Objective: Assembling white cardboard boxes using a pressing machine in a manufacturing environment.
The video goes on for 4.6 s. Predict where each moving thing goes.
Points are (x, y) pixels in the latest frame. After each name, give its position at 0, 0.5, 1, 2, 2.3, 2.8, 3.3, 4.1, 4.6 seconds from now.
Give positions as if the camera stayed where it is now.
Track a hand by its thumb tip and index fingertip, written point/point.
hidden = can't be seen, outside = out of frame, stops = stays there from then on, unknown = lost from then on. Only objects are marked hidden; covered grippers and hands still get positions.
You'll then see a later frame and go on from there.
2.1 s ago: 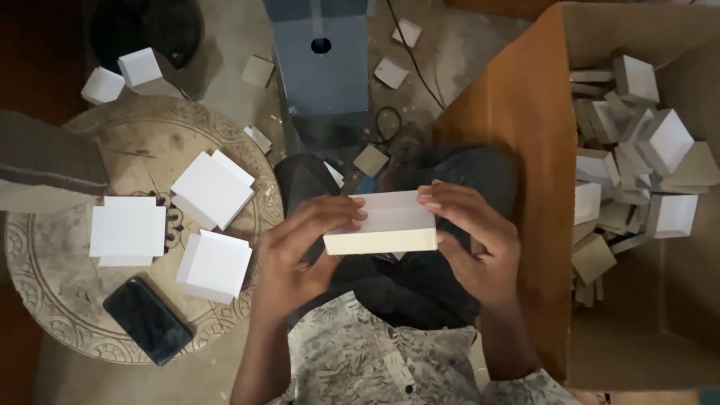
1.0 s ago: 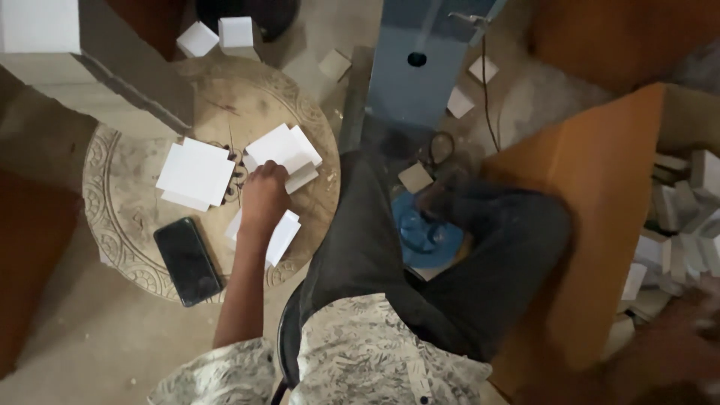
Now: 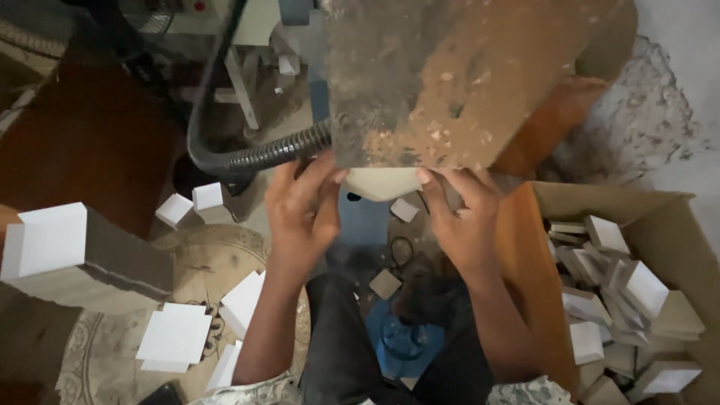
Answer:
white cardboard box: (382, 180) (399, 177) (367, 217) (391, 182) (386, 180) (387, 180) (364, 212) (388, 185) (404, 178)
left hand: (335, 176)/(333, 157) (363, 184)/(354, 172) (336, 235)/(340, 204) (344, 170)/(341, 159) (347, 187)/(352, 169) (350, 192)/(355, 170) (334, 226)/(334, 209) (345, 174)/(340, 158) (365, 195)/(380, 168)
right hand: (423, 173)/(429, 166) (425, 182)/(449, 151) (425, 190)/(432, 172) (435, 177)/(444, 168) (441, 170)/(451, 157) (431, 183)/(440, 163) (394, 167)/(413, 145) (432, 176)/(437, 165) (453, 187)/(474, 152)

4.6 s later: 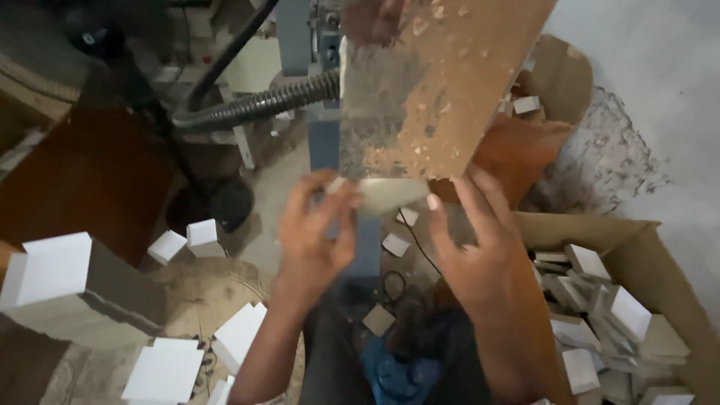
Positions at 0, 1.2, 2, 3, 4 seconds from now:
white cardboard box: (385, 194) (405, 310) hidden hidden hidden
white cardboard box: (241, 335) (241, 335) (251, 339) (372, 211) (385, 219)
left hand: (354, 213)/(366, 188) (366, 378)/(342, 263) (276, 374)/(266, 363) (335, 204)/(334, 184) (348, 230)/(342, 198)
right hand: (429, 204)/(444, 174) (449, 382)/(454, 249) unknown

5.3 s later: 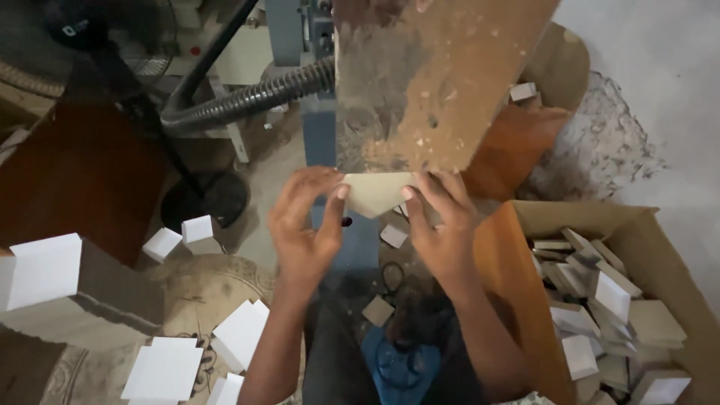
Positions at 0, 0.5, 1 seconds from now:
left hand: (339, 188)/(335, 177) (348, 209)/(364, 187) (336, 184)/(340, 164)
right hand: (408, 189)/(417, 172) (406, 198)/(412, 165) (403, 182)/(410, 157)

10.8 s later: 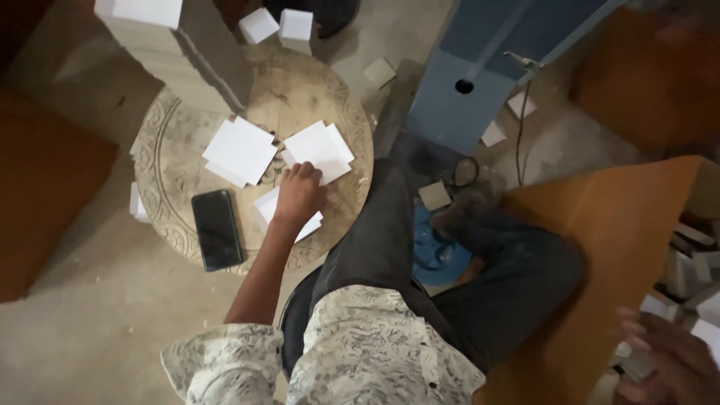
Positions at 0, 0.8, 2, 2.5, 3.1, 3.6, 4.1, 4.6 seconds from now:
white cardboard box: (318, 152) (584, 79) (602, 36) (628, 47) (668, 38) (627, 29) (559, 148) (661, 217)
left hand: (325, 189)/(318, 184) (569, 49)/outside outside (613, 15)/outside (656, 34)/outside (625, 0)/outside (515, 214)/(562, 39) (359, 176)/(350, 139)

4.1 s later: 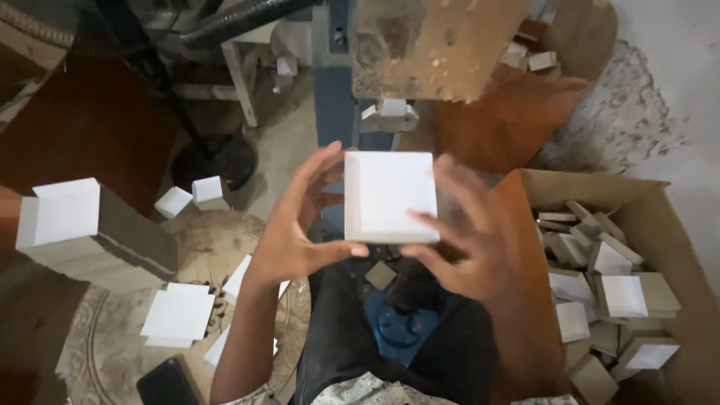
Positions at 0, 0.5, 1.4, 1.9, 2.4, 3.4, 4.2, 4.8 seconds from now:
white cardboard box: (390, 197) (465, 214) (637, 254) stops
white cardboard box: (242, 280) (250, 263) (378, 169) (368, 116) (390, 110) (374, 116) (388, 121) (390, 220)
left hand: (364, 253)/(336, 147) (295, 274)/(276, 247) (329, 165)/(330, 156) (327, 113)/(333, 104) (347, 124)/(343, 105) (335, 123)/(337, 100) (374, 153)/(333, 89) (354, 286)/(329, 179)
right hand: (408, 239)/(409, 217) (461, 289)/(474, 241) (411, 180)/(437, 134) (408, 115)/(415, 104) (420, 125)/(440, 96) (403, 127)/(415, 107) (416, 147)/(427, 112) (423, 280)/(438, 186)

